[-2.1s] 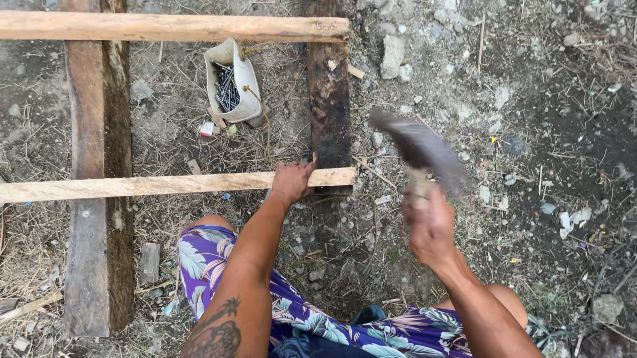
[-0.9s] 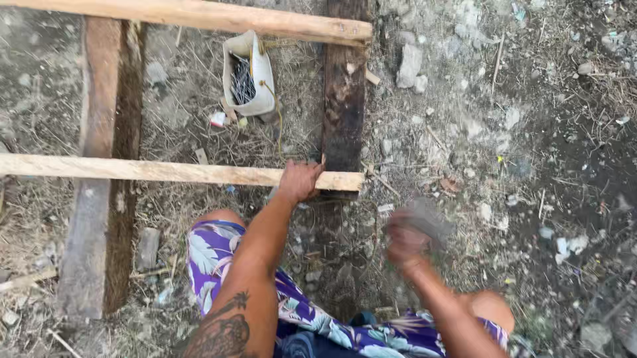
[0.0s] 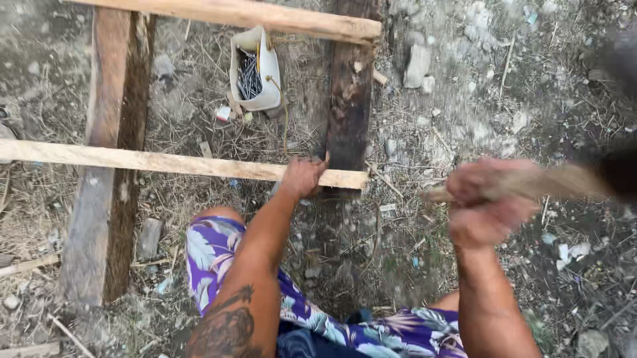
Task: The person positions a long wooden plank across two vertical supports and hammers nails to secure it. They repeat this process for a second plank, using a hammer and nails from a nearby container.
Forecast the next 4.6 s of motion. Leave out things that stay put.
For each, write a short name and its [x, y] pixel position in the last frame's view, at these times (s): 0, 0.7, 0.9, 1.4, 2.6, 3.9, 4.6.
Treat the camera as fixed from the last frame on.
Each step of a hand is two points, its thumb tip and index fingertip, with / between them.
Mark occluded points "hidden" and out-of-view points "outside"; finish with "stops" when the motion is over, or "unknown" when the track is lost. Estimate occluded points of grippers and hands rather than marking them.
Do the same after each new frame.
claw hammer with wooden handle: [567, 181] [333, 142] [340, 150] [349, 147] [422, 175] [603, 200] [442, 221]
left hand: [316, 189]/[327, 167] [284, 121]/[287, 120] [257, 86]/[262, 90] [249, 81]/[248, 85] [358, 165]/[360, 161] [333, 176]/[335, 165] [333, 179]/[333, 162]
right hand: [461, 196]/[455, 198] [330, 159]/[334, 160] [334, 166]/[337, 166] [342, 164]/[345, 165] [421, 204]/[410, 205] [556, 205]/[559, 211] [412, 217]/[401, 212]

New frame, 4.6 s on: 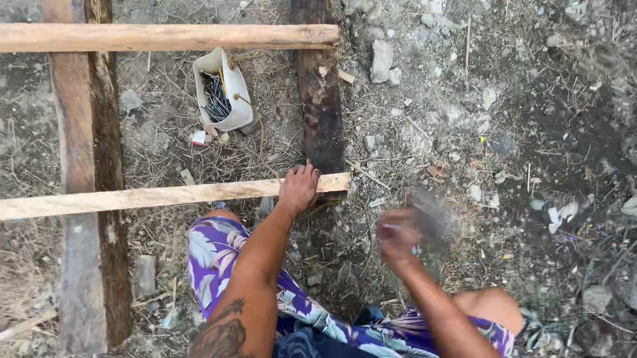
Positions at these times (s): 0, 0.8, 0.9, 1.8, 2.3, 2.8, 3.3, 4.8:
claw hammer with wooden handle: [423, 223] [398, 176] [519, 174] [381, 182] [392, 190] [366, 189] [454, 243] [564, 169]
left hand: [315, 192]/[314, 175] [316, 187]/[317, 177] [315, 188]/[316, 176] [335, 175]/[334, 168] [338, 173]/[339, 167] [339, 175]/[341, 168] [314, 197]/[314, 170] [312, 196]/[311, 169]
right hand: [394, 222]/[383, 218] [418, 195]/[402, 201] [465, 200]/[434, 200] [380, 205]/[377, 212] [389, 211]/[383, 211] [380, 212]/[377, 217] [413, 219]/[404, 223] [504, 194]/[493, 197]

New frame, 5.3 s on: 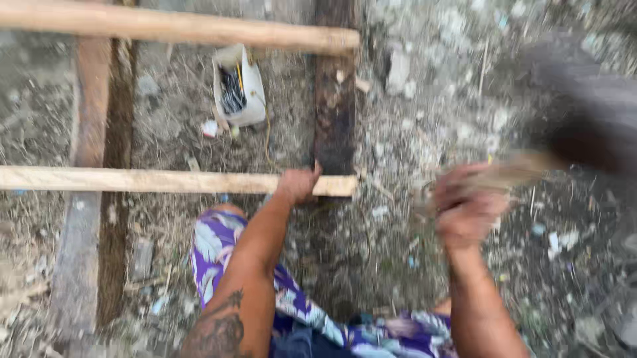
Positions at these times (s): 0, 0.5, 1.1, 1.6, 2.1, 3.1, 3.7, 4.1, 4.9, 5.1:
claw hammer with wooden handle: [538, 162] [351, 200] [350, 199] [342, 189] [396, 179] [427, 145] [536, 121] [369, 160] [385, 212] [350, 191]
left hand: [315, 203]/[317, 169] [317, 203]/[317, 182] [249, 109]/[250, 111] [272, 126]/[269, 119] [329, 177]/[330, 171] [307, 196]/[307, 172] [302, 185]/[306, 172] [302, 183]/[306, 169] [304, 184]/[309, 170] [305, 179]/[310, 163]
right hand: [441, 214]/[425, 218] [356, 221]/[357, 236] [349, 213]/[350, 226] [344, 202]/[345, 204] [389, 206]/[380, 204] [417, 193]/[404, 196] [472, 174]/[445, 181] [382, 194]/[375, 204] [368, 218]/[364, 230] [350, 206]/[349, 221]

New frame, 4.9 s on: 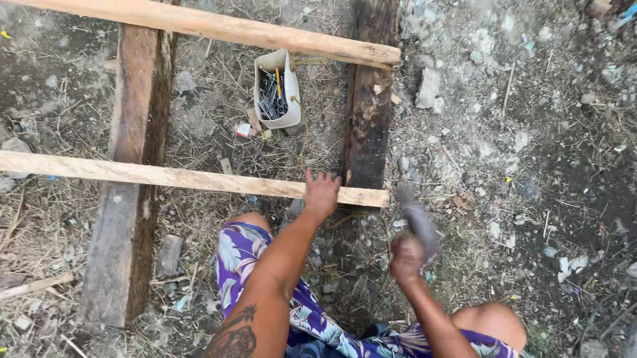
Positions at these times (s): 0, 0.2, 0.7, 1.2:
claw hammer with wooden handle: [415, 231] [377, 205] [339, 137] [395, 109]
white plastic container of nails: [277, 91] [277, 91] [276, 111] [302, 149]
left hand: [332, 195]/[338, 182] [335, 191]/[339, 175] [298, 126]/[284, 122] [318, 160]/[304, 158]
right hand: [397, 235]/[392, 247] [377, 221]/[374, 235] [337, 152]/[338, 166] [402, 124]/[406, 135]

